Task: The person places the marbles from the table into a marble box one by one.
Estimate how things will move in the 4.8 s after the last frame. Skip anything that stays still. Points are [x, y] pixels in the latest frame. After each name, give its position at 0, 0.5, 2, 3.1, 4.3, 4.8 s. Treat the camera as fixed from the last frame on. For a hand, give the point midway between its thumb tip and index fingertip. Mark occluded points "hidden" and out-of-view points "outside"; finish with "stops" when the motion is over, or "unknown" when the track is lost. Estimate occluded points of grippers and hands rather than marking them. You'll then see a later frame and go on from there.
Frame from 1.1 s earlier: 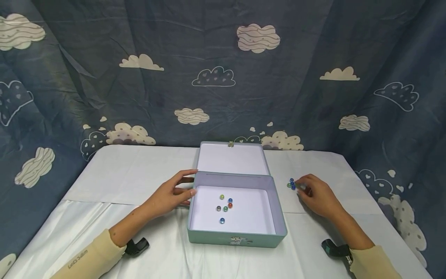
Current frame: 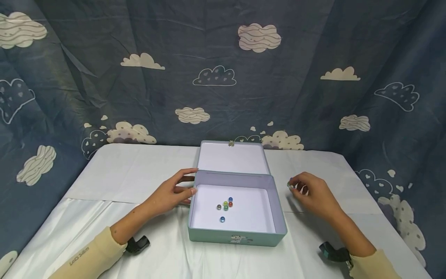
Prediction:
yellow-green glass marble: [291, 187] [284, 188] [236, 203] stops

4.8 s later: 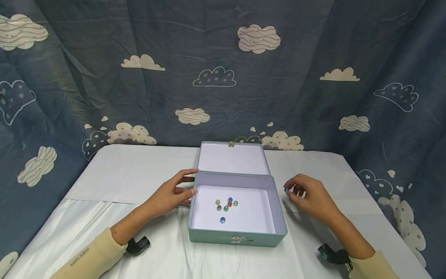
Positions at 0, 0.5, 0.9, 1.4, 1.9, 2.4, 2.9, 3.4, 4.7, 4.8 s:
dark blue glass marble: [286, 190] [282, 192] [278, 193] [278, 193] [238, 202] stops

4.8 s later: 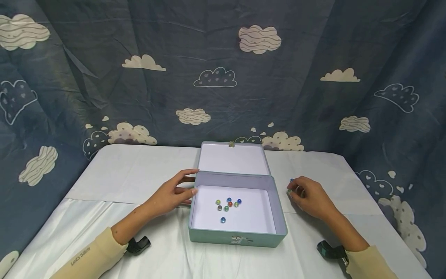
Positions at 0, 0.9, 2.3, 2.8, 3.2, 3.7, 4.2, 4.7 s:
green glass marble: [289, 191] [282, 190] [230, 210] stops
right hand: [295, 191] [287, 191] [286, 192] [292, 187] [296, 185] [300, 184] [299, 185] [300, 189]

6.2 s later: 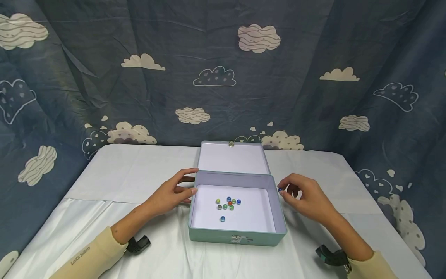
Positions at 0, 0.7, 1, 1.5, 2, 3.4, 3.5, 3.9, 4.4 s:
dark blue glass marble: [280, 190] [278, 191] [228, 194] stops
right hand: [286, 189] [283, 191] [283, 190] [289, 184] [296, 180] [298, 186] [298, 187] [296, 186] [292, 186]

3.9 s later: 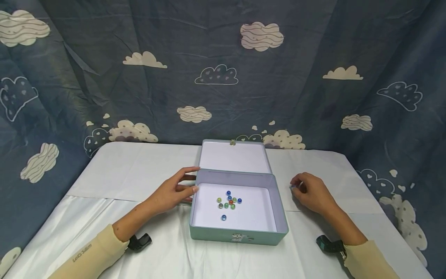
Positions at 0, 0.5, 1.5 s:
light blue glass marble: [293, 187] [288, 186] [281, 189]
right hand: [298, 186] [293, 185] [287, 190]

